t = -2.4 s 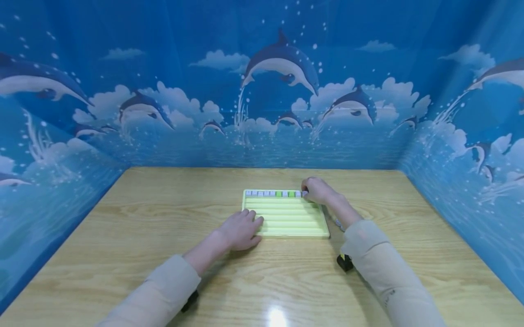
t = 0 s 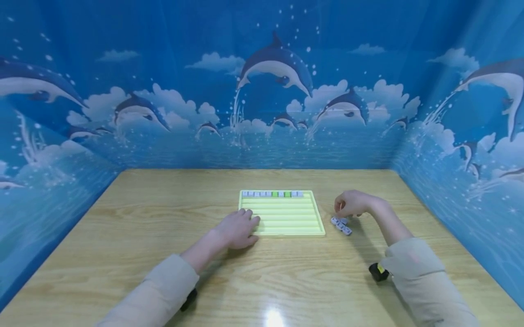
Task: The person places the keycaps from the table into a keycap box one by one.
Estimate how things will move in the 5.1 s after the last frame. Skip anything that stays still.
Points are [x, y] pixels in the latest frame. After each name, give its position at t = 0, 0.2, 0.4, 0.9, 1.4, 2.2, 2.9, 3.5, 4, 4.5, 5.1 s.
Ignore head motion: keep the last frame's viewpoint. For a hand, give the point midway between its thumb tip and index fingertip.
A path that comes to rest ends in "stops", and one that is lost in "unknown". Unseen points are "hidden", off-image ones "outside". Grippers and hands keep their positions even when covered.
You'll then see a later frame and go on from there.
lavender keycap: [344, 220] [344, 220] [344, 221] [343, 220] [341, 217] [338, 203] [332, 197] [317, 191] [308, 192] stops
right hand: [336, 215] [339, 220] [340, 223] [339, 223] [341, 220] [336, 205] [327, 200] [314, 192] [307, 194] stops

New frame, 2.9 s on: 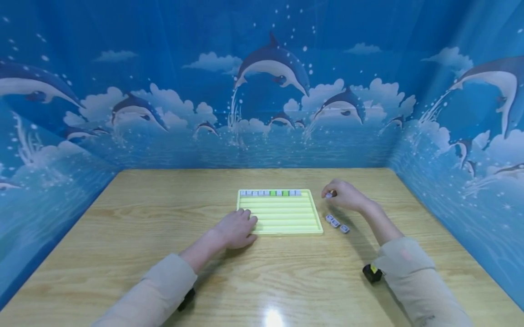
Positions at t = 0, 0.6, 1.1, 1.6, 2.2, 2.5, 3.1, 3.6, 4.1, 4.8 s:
lavender keycap: [329, 195] [315, 190] [306, 191] stops
lavender keycap: [330, 218] [330, 218] [330, 218] [330, 218] [330, 218] [330, 218] [330, 218] [329, 218] [326, 206] [305, 194]
right hand: [325, 199] [312, 191] [305, 193] [303, 193] [303, 193] [307, 190] [322, 207] [328, 220] [329, 207] [302, 196]

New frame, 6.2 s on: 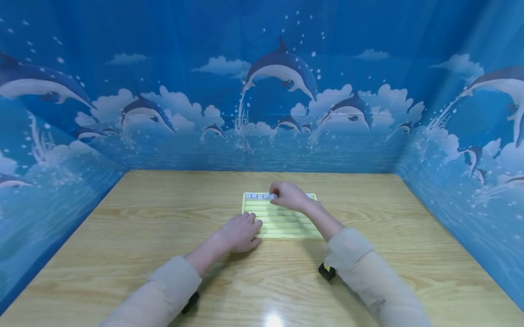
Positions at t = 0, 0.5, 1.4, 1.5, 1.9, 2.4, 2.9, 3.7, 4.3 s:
lavender keycap: [273, 197] [264, 200] [254, 199] [254, 199] [252, 200] [250, 201] stops
right hand: [270, 199] [259, 201] [251, 202] [252, 202] [252, 203] [252, 203] [251, 201] [250, 201] [254, 202]

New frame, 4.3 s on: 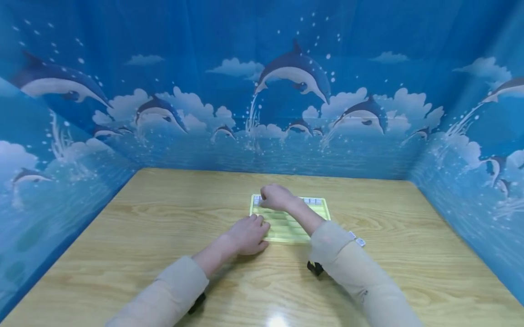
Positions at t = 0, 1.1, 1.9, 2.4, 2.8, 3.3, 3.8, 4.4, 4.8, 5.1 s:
lavender keycap: [352, 235] [352, 235] [351, 235] [348, 226] [345, 220] [339, 217] [329, 212] [320, 211] [315, 211] [311, 211]
right hand: [262, 204] [315, 209] [347, 236] [347, 236] [345, 227] [337, 217] [326, 211] [317, 212] [310, 213] [306, 212]

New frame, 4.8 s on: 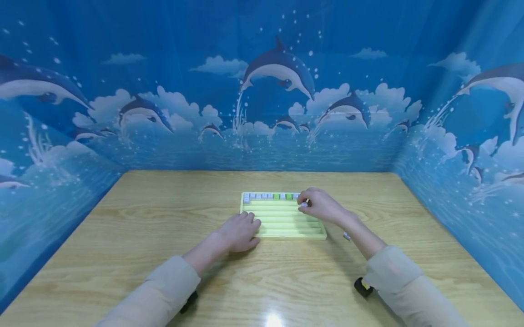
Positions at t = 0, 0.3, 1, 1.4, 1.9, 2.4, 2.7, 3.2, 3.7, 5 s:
lavender keycap: [304, 205] [300, 205] [286, 200] [276, 198] [270, 198] [262, 200] [257, 198] [253, 199] stops
right hand: [299, 207] [295, 207] [283, 201] [274, 200] [269, 201] [260, 203] [256, 200] [254, 201] [254, 201] [274, 203]

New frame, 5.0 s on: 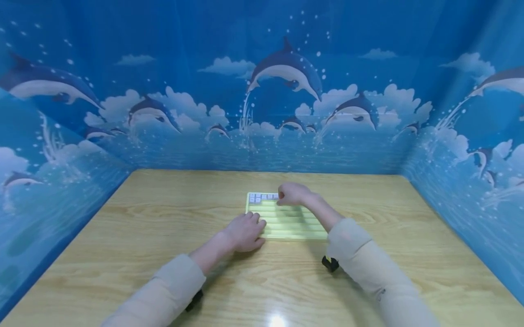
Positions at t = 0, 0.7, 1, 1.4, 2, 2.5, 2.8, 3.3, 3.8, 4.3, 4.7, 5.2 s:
lavender keycap: [355, 237] [355, 237] [355, 237] [355, 237] [354, 238] [349, 225] [346, 220] [332, 204] [323, 202] [315, 203] [300, 201] [286, 202]
right hand: [280, 204] [315, 206] [332, 212] [349, 232] [353, 236] [351, 225] [346, 220] [332, 204] [321, 203] [313, 204] [298, 202] [282, 205]

